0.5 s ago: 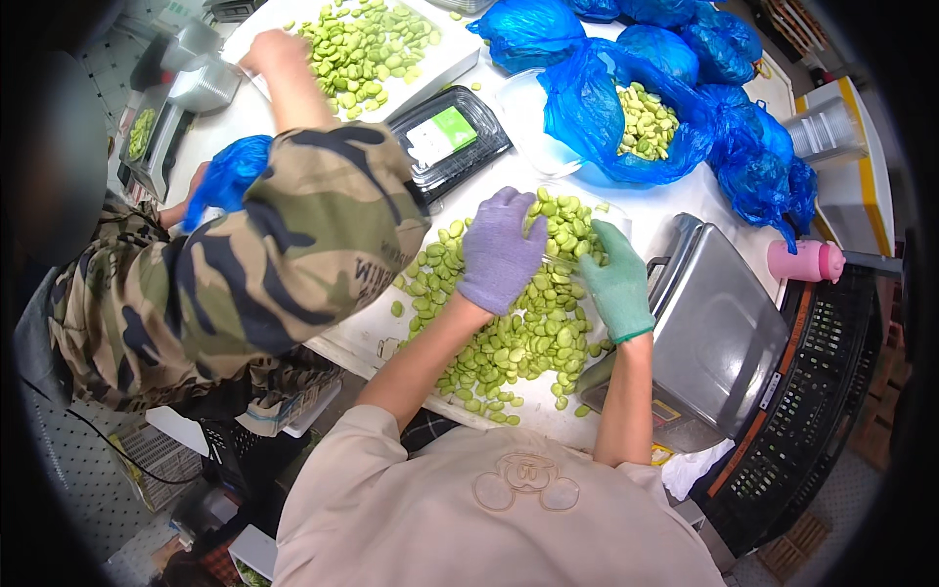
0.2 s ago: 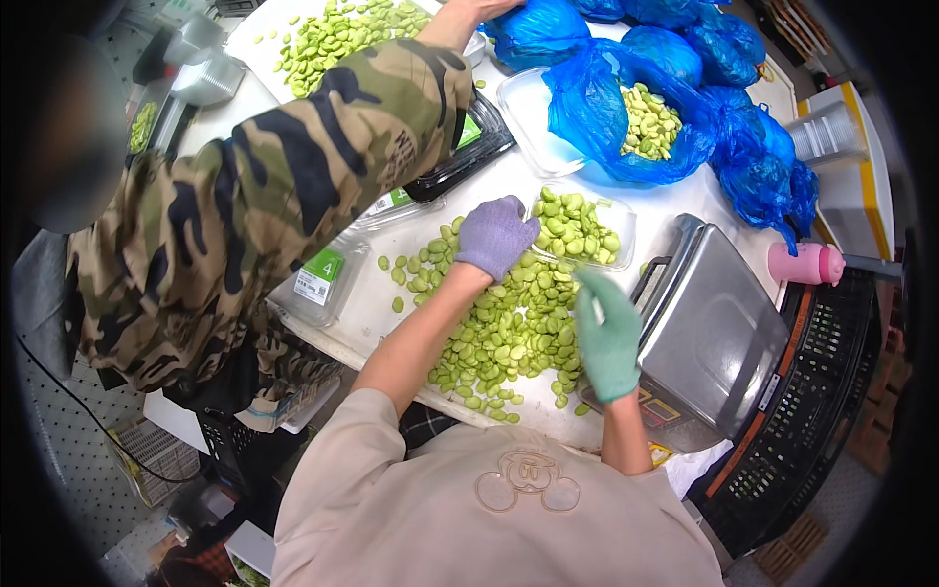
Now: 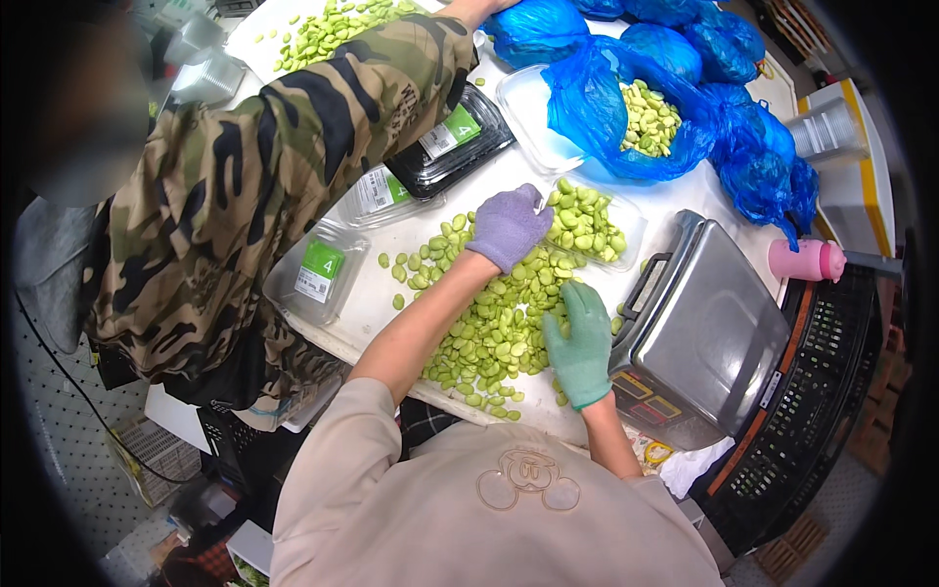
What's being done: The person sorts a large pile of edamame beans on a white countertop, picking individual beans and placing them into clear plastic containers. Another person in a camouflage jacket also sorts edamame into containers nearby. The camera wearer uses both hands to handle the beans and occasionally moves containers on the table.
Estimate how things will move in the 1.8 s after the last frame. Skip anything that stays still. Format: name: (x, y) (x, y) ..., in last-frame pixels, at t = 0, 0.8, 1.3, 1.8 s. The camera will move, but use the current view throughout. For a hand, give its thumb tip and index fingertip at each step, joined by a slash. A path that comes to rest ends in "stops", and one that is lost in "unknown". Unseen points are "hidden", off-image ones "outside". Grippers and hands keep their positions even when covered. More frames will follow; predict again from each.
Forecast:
clear plastic container of green beans: (590, 223) (601, 233) stops
handful of green beans: hidden (505, 282) (605, 248) hidden
left hand: (548, 210)/(532, 201) (515, 259)/(507, 247) (619, 218)/(610, 215) (561, 206)/(545, 206)
right hand: (544, 318)/(565, 286) (486, 308)/(514, 253) (590, 251)/(608, 216) (619, 290)/(631, 256)

